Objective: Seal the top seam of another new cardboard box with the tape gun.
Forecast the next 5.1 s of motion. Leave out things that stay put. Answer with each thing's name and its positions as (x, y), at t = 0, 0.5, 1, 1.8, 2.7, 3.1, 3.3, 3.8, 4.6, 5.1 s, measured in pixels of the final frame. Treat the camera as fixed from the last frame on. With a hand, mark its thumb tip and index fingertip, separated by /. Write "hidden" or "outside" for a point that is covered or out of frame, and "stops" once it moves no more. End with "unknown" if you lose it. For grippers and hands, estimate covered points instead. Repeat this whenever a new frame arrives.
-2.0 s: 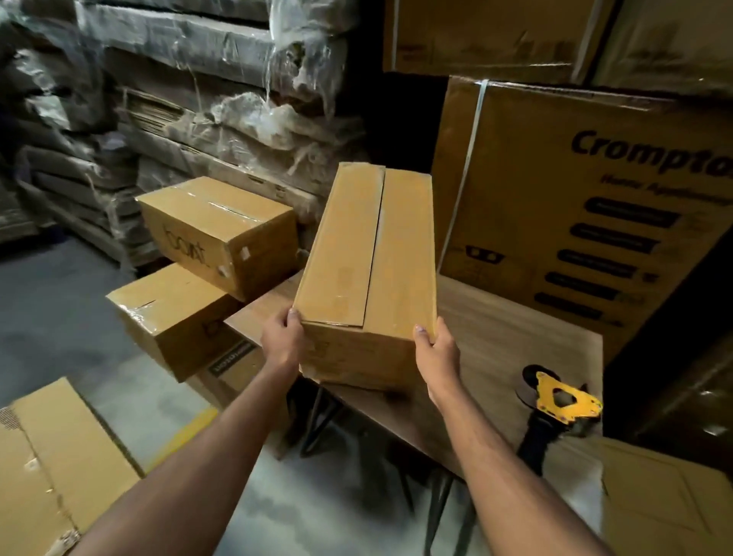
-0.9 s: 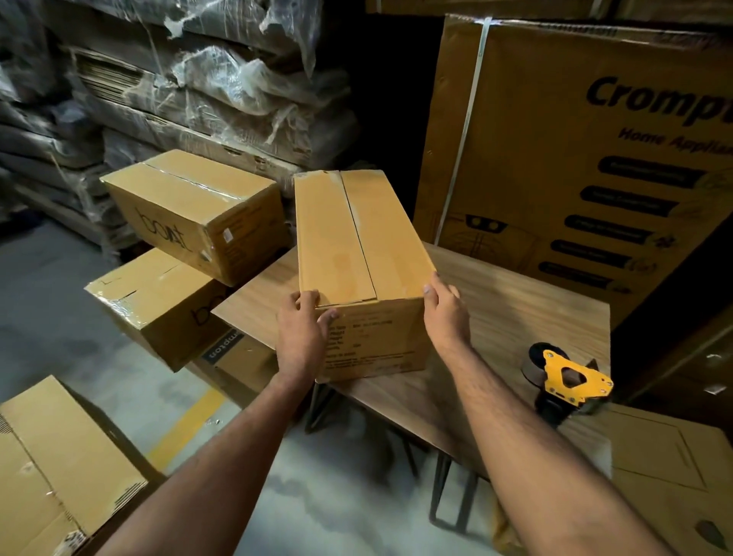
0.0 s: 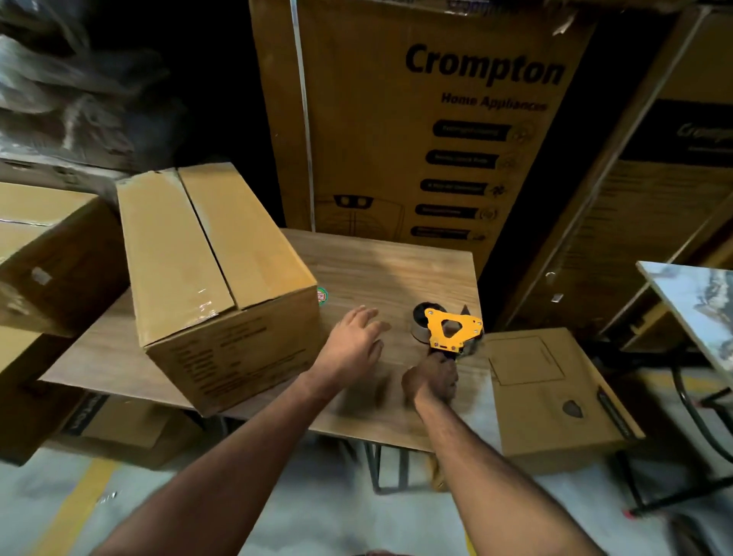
yellow and black tape gun: (447, 334) (426, 320) (329, 183) (201, 154) (185, 148) (187, 158) (189, 158) (186, 168) (187, 173) (172, 172)
left hand: (376, 342)/(383, 325) (363, 339)/(369, 329) (325, 191)/(283, 116) (172, 145)/(193, 158) (168, 162)/(174, 160) (167, 149)/(172, 153) (174, 152)/(178, 155) (178, 169)/(182, 171) (180, 171)/(173, 179) (183, 184)/(177, 170)
right hand: (420, 369)/(438, 360) (436, 351)/(437, 359) (338, 235)/(341, 235) (201, 198)/(203, 207) (184, 179)/(191, 184) (190, 188)/(197, 193) (189, 189)/(198, 195) (189, 199)/(193, 202) (188, 204)/(191, 211) (178, 196)/(182, 211)

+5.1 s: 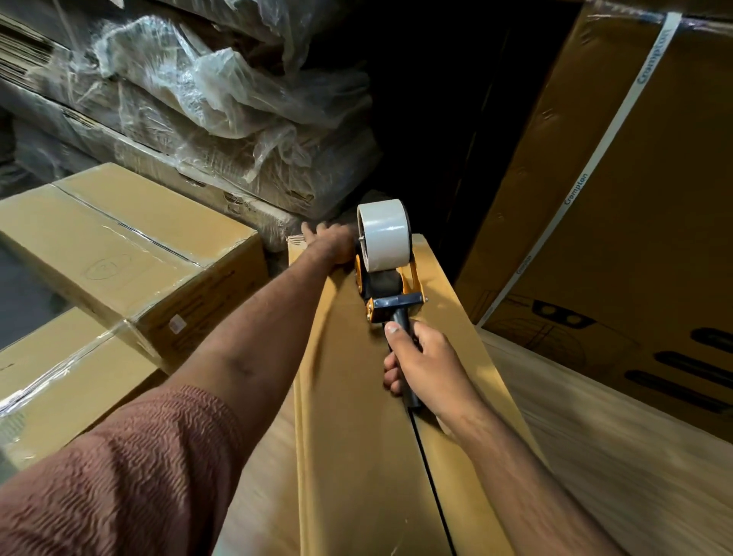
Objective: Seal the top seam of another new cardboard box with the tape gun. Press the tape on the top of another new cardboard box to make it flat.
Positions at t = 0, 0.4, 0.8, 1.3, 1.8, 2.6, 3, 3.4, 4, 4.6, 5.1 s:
yellow and black tape gun: (388, 281) (414, 355) (443, 422) (481, 525) outside outside outside outside outside outside outside
left hand: (360, 254)/(356, 230) (366, 257)/(351, 234) (379, 302)/(359, 260) (374, 371)/(355, 315) (372, 458)/(353, 394) (447, 525)/(421, 462) outside outside outside outside outside
right hand: (388, 322)/(384, 342) (409, 406)/(408, 434) (431, 473)/(422, 496) outside outside outside outside outside outside outside outside

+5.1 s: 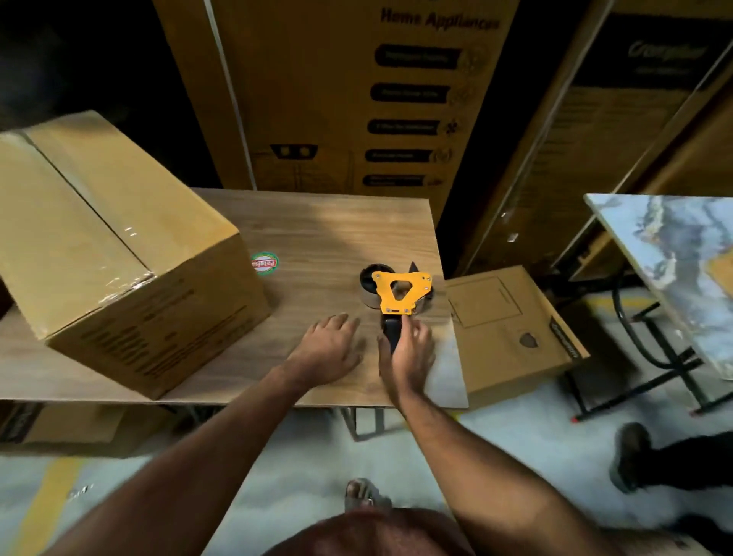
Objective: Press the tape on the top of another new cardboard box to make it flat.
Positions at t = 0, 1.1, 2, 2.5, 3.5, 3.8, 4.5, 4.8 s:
left hand: (359, 350)/(355, 315) (161, 298)/(105, 253) (91, 220)/(82, 209) (58, 134)/(49, 122) (52, 114)/(59, 124) (61, 129)/(65, 119) (69, 144)/(68, 131) (76, 155)/(82, 145)
right hand: (382, 336)/(399, 321) (176, 302)/(155, 253) (108, 227)/(99, 222) (54, 127)/(58, 127) (68, 105)/(58, 107) (64, 112)/(64, 121) (75, 135)/(68, 130) (82, 147)/(76, 140)

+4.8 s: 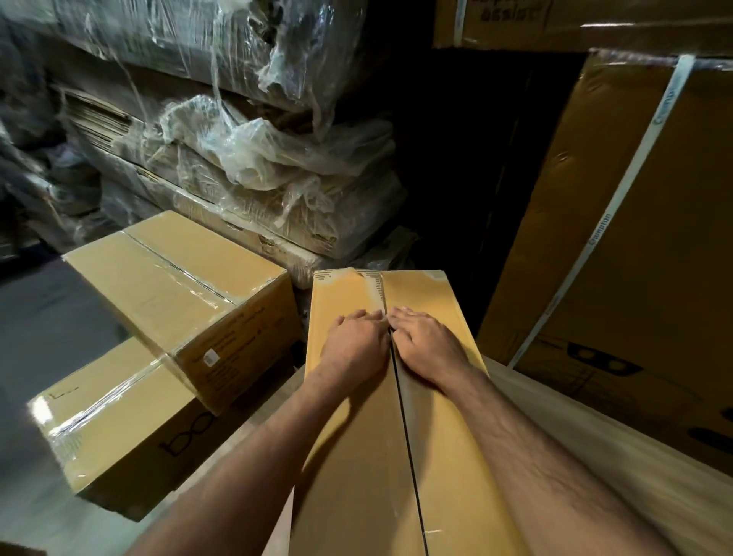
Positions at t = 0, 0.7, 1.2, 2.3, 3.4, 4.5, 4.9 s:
long brown boAt cardboard box: (403, 415) (403, 415) (403, 415) (403, 415) (397, 466) (291, 528) (293, 460)
left hand: (387, 328)/(391, 310) (386, 408)/(393, 374) (395, 480)/(399, 435) outside outside outside/(517, 538) (479, 512)/(455, 436)
right hand: (398, 325)/(390, 307) (403, 390)/(392, 363) (417, 465)/(400, 430) outside outside outside (503, 509)/(524, 455)

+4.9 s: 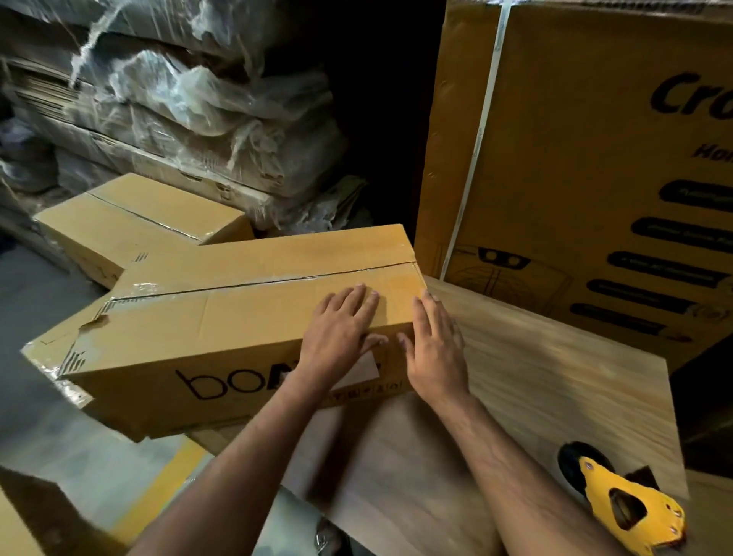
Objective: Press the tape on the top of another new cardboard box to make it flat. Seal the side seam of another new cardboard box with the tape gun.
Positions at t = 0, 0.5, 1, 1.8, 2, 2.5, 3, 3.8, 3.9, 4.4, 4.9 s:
yellow and black tape gun: (623, 502) (623, 502) (610, 509) (530, 391) (491, 342) (441, 280) (443, 263) (485, 284) (479, 282) (473, 240) (450, 242)
left hand: (383, 336)/(368, 293) (437, 415)/(443, 380) outside/(586, 537) (496, 412)/(475, 378) (489, 341)/(464, 257) (458, 259)/(431, 192) (372, 213)/(363, 236) (427, 299)/(433, 312) (420, 301)/(428, 308) (418, 253)/(420, 260) (401, 240)/(406, 245)
right hand: (402, 335)/(416, 300) (432, 416)/(462, 364) outside (522, 456)/(529, 467) (483, 408)/(485, 417) (424, 346)/(430, 347) (430, 324)/(434, 343) (483, 356)/(479, 366) (480, 354)/(479, 367) (464, 301)/(467, 313) (434, 290)/(438, 298)

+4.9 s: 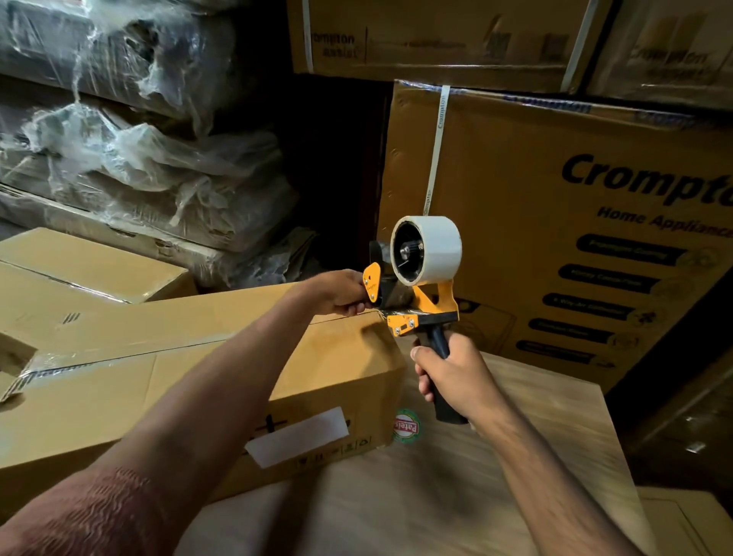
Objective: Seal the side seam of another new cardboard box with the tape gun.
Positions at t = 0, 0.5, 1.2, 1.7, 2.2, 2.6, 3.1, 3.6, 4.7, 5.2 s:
yellow and black tape gun: (418, 297) (425, 308) (407, 307) (406, 315) (402, 312) (410, 327) (424, 362) (436, 395) (432, 418) (561, 530)
left hand: (367, 296)/(374, 301) (373, 257)/(367, 259) (369, 273)/(359, 276) (362, 291)/(349, 297) (373, 275)/(360, 287) (377, 289)/(360, 278) (377, 331)/(382, 328) (384, 382)/(389, 337) (390, 388)/(381, 320) outside/(486, 537)
right hand: (412, 349)/(416, 356) (417, 354)/(417, 356) (402, 349)/(402, 353) (398, 355)/(402, 362) (400, 354)/(401, 361) (408, 375)/(409, 382) (426, 419)/(427, 425) (437, 458)/(441, 467) (426, 477)/(432, 481) outside

